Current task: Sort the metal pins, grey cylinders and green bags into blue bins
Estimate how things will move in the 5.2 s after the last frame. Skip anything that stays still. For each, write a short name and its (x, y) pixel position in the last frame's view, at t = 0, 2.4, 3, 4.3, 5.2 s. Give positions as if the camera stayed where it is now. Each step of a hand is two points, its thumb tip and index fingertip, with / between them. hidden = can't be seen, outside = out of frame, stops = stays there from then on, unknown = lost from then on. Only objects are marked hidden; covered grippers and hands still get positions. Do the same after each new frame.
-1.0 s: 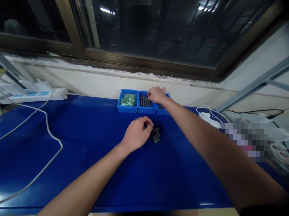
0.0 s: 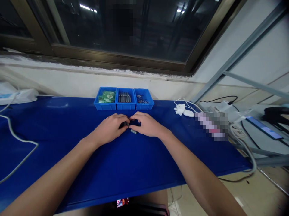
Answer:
grey cylinder: hidden (135, 125) (131, 92) (130, 96) hidden
right hand: (130, 127)/(129, 123) (137, 129)/(135, 125) (134, 97)/(132, 96) (132, 96)/(132, 96) (122, 123)/(122, 123)

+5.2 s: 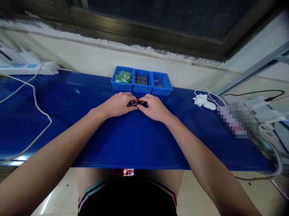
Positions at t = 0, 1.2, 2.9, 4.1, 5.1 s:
grey cylinder: (135, 104) (136, 106) hidden (136, 93) (139, 80)
left hand: (136, 107)/(137, 104) (132, 108)/(136, 104) (126, 97)/(126, 88) (135, 91)/(136, 84) (134, 96)/(133, 95)
right hand: (138, 105)/(137, 105) (136, 111)/(138, 110) (137, 94)/(129, 84) (135, 97)/(134, 90) (141, 82)/(140, 80)

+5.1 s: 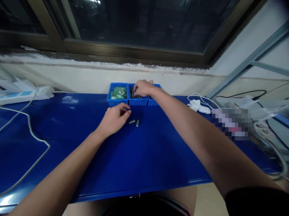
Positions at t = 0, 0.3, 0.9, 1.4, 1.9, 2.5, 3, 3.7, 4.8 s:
grey cylinder: (132, 122) (132, 122) (129, 117) (127, 114) (136, 110) (137, 111) (138, 113) (138, 109) (143, 92)
left hand: (131, 111)/(130, 110) (132, 115)/(133, 113) (134, 121)/(134, 116) (127, 115)/(129, 110) (136, 108)/(134, 106) (142, 115)/(135, 103) (140, 110)/(137, 102) (143, 112)/(136, 104) (135, 110)/(135, 107)
right hand: (136, 95)/(135, 93) (136, 94)/(132, 92) (134, 93)/(132, 95) (139, 96)/(136, 95) (135, 113)/(136, 108) (138, 113)/(137, 110) (137, 114)/(136, 110) (138, 113)/(136, 106) (142, 95)/(140, 91)

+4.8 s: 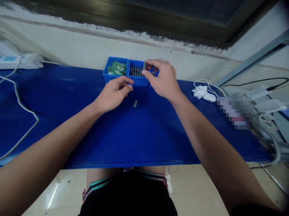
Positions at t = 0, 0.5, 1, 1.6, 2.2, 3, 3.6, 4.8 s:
grey cylinder: (144, 67) (140, 72) (135, 72) (134, 71) hidden hidden hidden hidden
grey cylinder: (135, 103) (135, 103) (135, 103) (135, 104) (130, 100) (130, 86) (135, 72) (137, 68)
left hand: (134, 88)/(133, 85) (138, 97)/(137, 95) (138, 98)/(138, 97) (138, 100)/(139, 98) (131, 100)/(132, 99) (131, 83)/(128, 75) (129, 78)/(127, 78) (117, 80)/(117, 74)
right hand: (143, 71)/(141, 66) (140, 76)/(141, 76) (136, 75)/(136, 74) (134, 73)/(135, 75) (135, 71)/(133, 75) (131, 90)/(129, 83) (134, 76)/(135, 69) (136, 70)/(137, 73)

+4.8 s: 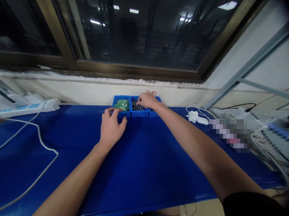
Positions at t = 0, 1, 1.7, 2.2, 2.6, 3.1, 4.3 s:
blue plastic bin: (121, 106) (116, 113) (117, 124) (122, 128) (123, 128) (131, 128) (137, 131)
blue plastic bin: (155, 109) (161, 113) (166, 124) (162, 129) (159, 132) (159, 131) hidden
bunch of green bags: (122, 105) (115, 111) (117, 122) (123, 126) (131, 128) (128, 140) (128, 140)
bunch of metal pins: hidden (158, 111) (162, 122) (156, 128) (153, 132) (149, 140) (149, 140)
left hand: (124, 116)/(123, 110) (109, 110)/(107, 109) (113, 123)/(110, 114) (124, 125)/(117, 111) (130, 123)/(121, 109) (136, 132)/(130, 110) (133, 154)/(136, 112)
right hand: (138, 103)/(138, 105) (165, 109)/(166, 111) (167, 115)/(171, 115) (159, 118)/(167, 118) (154, 119)/(158, 118) (162, 146)/(156, 107) unknown

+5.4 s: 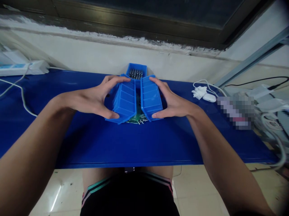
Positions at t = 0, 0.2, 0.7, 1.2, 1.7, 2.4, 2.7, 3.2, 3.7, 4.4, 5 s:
blue plastic bin: (123, 101) (121, 100) (110, 91) (96, 61) (110, 73) (114, 73) stops
blue plastic bin: (137, 73) (137, 73) (137, 73) (137, 73) (137, 73) (134, 68) (156, 49) (184, 103) (173, 100) (173, 97) (187, 91)
blue plastic bin: (151, 99) (153, 98) (163, 91) (175, 73) (160, 78) (160, 73) stops
bunch of grey cylinders: (136, 74) (136, 74) (136, 74) (136, 74) (136, 74) (133, 71) (150, 60) (180, 102) (167, 98) (157, 100) (155, 101)
left hand: (125, 100)/(127, 81) (120, 106)/(125, 78) (107, 104)/(118, 69) (98, 63)/(103, 58) (106, 80)/(98, 72) (111, 84)/(109, 77) (113, 88)/(110, 77) (115, 91)/(111, 77) (120, 91)/(111, 74) (120, 89)/(112, 75) (137, 89)/(138, 85)
right hand: (152, 118)/(148, 77) (154, 116)/(152, 75) (164, 111)/(159, 71) (172, 78)/(171, 67) (164, 88)/(174, 69) (141, 80)/(137, 78) (162, 78)/(157, 77) (198, 122)/(179, 121) (182, 119)/(170, 118) (171, 116)/(179, 103) (180, 119)/(186, 106)

